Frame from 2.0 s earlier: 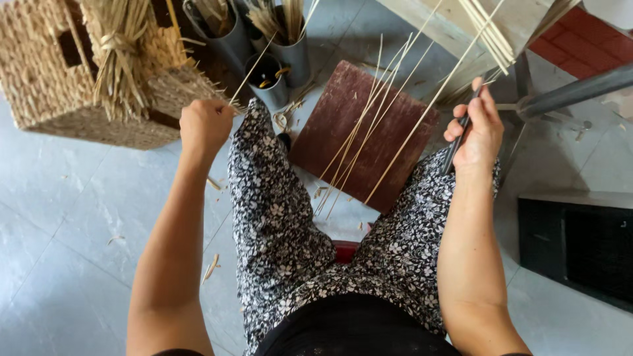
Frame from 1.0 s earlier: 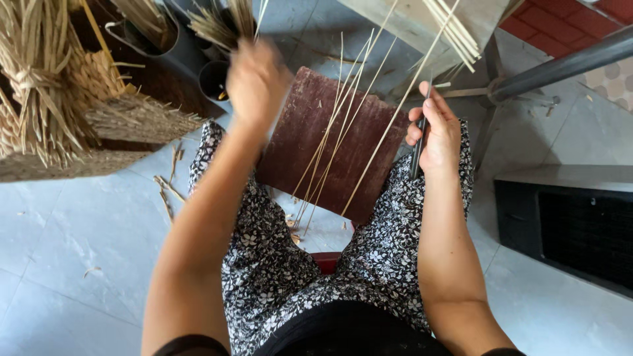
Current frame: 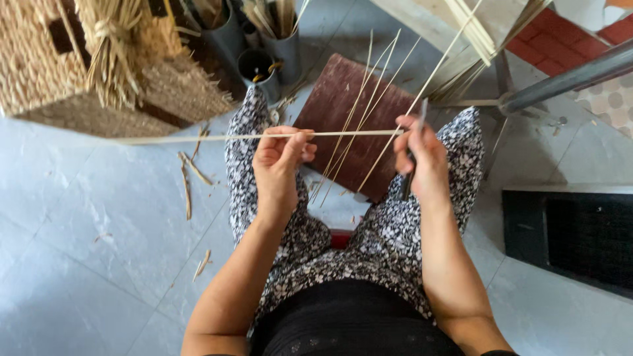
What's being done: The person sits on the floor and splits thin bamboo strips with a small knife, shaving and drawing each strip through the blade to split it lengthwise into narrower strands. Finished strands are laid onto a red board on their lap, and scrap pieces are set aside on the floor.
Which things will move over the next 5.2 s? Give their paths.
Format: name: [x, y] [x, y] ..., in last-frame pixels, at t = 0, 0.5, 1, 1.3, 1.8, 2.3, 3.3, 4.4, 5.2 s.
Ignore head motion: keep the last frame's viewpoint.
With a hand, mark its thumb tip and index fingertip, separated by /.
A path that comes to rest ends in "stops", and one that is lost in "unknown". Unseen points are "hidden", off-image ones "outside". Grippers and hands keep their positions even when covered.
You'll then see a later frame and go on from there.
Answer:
small black-handled knife: [414, 148] [381, 172] [342, 227] [338, 252] [337, 253] [335, 261] [333, 260] [319, 247] [344, 192]
thin bamboo strip: [262, 136] [288, 210] [247, 250] [245, 257] [246, 260] [252, 265] [248, 252] [254, 222] [354, 155]
left hand: [300, 136]/[298, 135] [313, 214]/[316, 206] [305, 210]/[306, 184] [310, 221]/[311, 198] [310, 224]/[310, 203] [308, 226]/[306, 206] [302, 224]/[304, 208] [288, 217]/[289, 207] [297, 292]/[291, 309]
right hand: [419, 131]/[406, 119] [358, 174]/[354, 171] [353, 216]/[325, 177] [348, 234]/[322, 196] [346, 235]/[323, 199] [343, 242]/[319, 206] [343, 241]/[318, 211] [323, 230]/[302, 208] [348, 194]/[362, 149]

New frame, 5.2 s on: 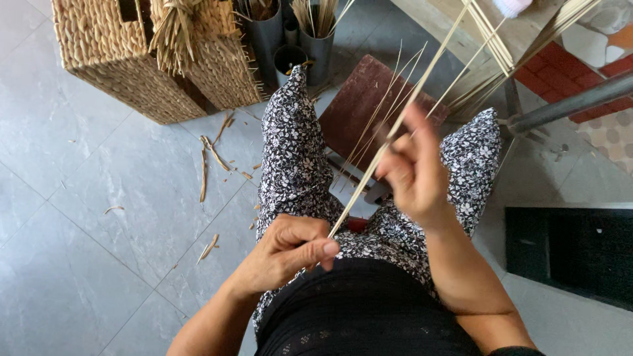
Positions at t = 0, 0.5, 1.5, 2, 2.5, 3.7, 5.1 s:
small black-handled knife: [384, 158] [515, 76] [425, 161] [413, 167] [420, 163] [363, 233] [354, 235]
thin bamboo strip: [398, 124] [408, 155] [383, 121] [388, 119] hidden hidden hidden
thin bamboo strip: [450, 87] [450, 87] [450, 87] [450, 118] [440, 123] [212, 309] [162, 332]
left hand: [333, 245]/[322, 265] [270, 266]/[255, 284] [356, 192]/[347, 199] [351, 202]/[339, 200] [354, 192]/[364, 178] [323, 217]/[334, 202] [329, 212]/[332, 197]
right hand: [386, 162]/[407, 117] [503, 94]/[541, 65] [421, 130]/[419, 121] [407, 132]/[419, 131] [408, 137]/[405, 142] [380, 246]/[355, 187] [367, 240]/[350, 195]

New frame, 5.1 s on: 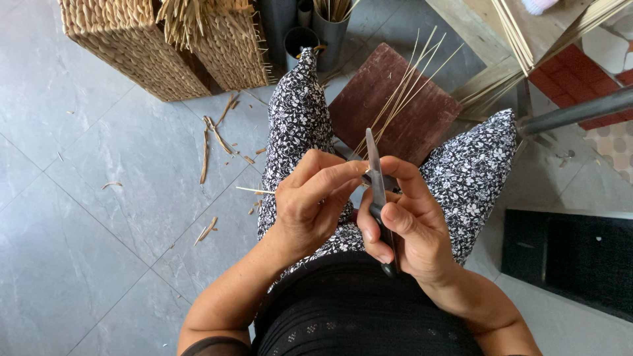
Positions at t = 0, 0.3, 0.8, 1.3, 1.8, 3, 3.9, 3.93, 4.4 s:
small black-handled knife: [380, 201] [381, 201] [383, 201] [367, 188] [367, 174] [509, 79] [411, 145] [411, 146] [416, 151]
thin bamboo strip: [307, 188] [307, 188] [311, 189] [318, 179] [340, 163] [410, 156] [402, 117] [403, 119] [414, 123]
left hand: [355, 178]/[362, 161] [354, 177]/[364, 161] [359, 182]/[369, 169] [354, 177]/[358, 164] [340, 168]/[350, 151] [303, 248]/[288, 266] [365, 198]/[370, 205] [366, 198]/[372, 203] [355, 180]/[360, 176]
right hand: [394, 206]/[378, 163] [396, 206]/[377, 164] [398, 203]/[381, 172] [385, 189]/[366, 162] [385, 186]/[365, 165] [504, 84]/[550, 50] [391, 145]/[387, 148] [391, 145]/[387, 149] [400, 141]/[398, 141]

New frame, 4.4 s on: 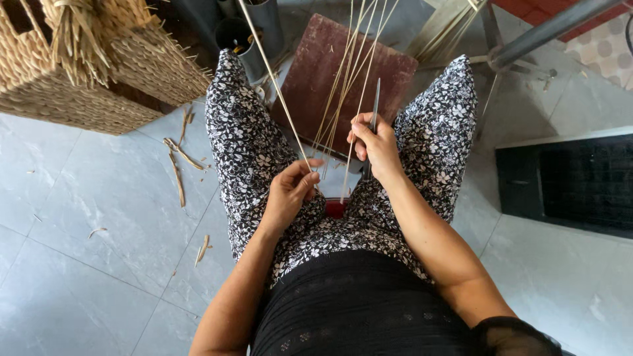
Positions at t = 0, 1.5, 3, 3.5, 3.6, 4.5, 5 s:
small black-handled knife: [373, 127] [355, 161] [326, 216] [326, 220] [326, 220] [325, 215] [317, 207]
thin bamboo strip: [363, 97] [172, 194] [247, 222] [246, 220] [246, 219] [249, 212] [256, 204]
left hand: [317, 174]/[322, 167] [297, 196]/[296, 174] [302, 189]/[293, 180] [300, 187]/[290, 182] [299, 188]/[291, 183] [309, 191]/[296, 186] [300, 185]/[296, 179]
right hand: [353, 120]/[352, 120] [324, 170]/[328, 171] [340, 206]/[308, 172] [338, 210]/[308, 175] [339, 211]/[309, 177] [337, 206]/[314, 179] [330, 198]/[306, 173]

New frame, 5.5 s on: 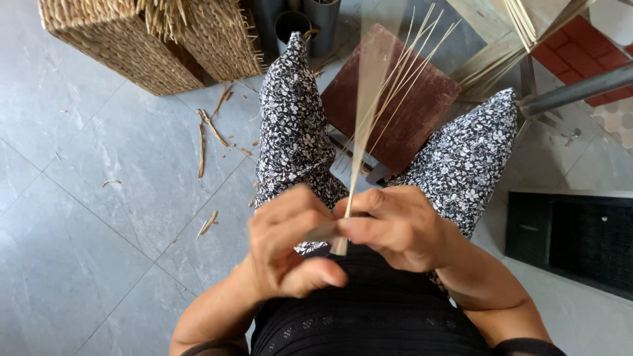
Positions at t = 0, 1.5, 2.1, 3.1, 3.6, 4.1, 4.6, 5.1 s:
small black-handled knife: [331, 229] [569, 99] [402, 155] [414, 185] [444, 169] [442, 174] [433, 169] [416, 150]
thin bamboo strip: [364, 133] [316, 127] [415, 103] [442, 119] [456, 118] [460, 103] [448, 80] [424, 91]
dark red square board: [389, 97] [389, 97] [389, 97] [389, 97] [389, 97] [395, 101] [391, 109] [370, 110]
left hand: [350, 255]/[330, 229] [235, 204]/[233, 224] [363, 185]/[361, 199] [358, 167]/[358, 169] [369, 164]/[364, 150] [342, 95]/[333, 82] [339, 114]/[327, 100] [363, 117]/[364, 104]
right hand: [357, 239]/[347, 222] [573, 79]/[593, 60] [387, 132]/[382, 139] [415, 153]/[410, 154] [434, 152]/[431, 156] [433, 154]/[429, 156] [420, 149]/[418, 153] [400, 135]/[402, 136]

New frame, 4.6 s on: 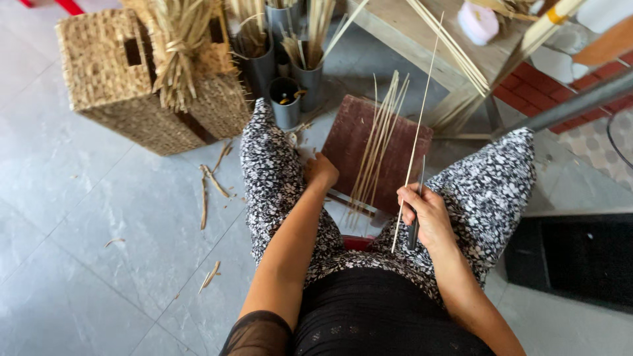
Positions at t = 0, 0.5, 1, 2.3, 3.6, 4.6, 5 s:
small black-handled knife: [417, 206] [399, 190] [372, 194] [375, 220] hidden [369, 222] [417, 190]
thin bamboo strip: [418, 129] [399, 139] [378, 125] [391, 165] [357, 201] [393, 160] [385, 176]
dark red square board: [374, 155] [354, 159] stops
left hand: [328, 162]/[316, 151] [349, 164]/[349, 153] [348, 195]/[351, 192] [344, 217]/[344, 211] [268, 249]/[272, 244] [334, 217]/[335, 214] [306, 232]/[310, 229]
right hand: [403, 188]/[402, 192] [384, 178]/[386, 179] [371, 165]/[356, 166] [364, 207]/[353, 194] [498, 153]/[493, 141] [359, 206]/[346, 199] [414, 170]/[407, 163]

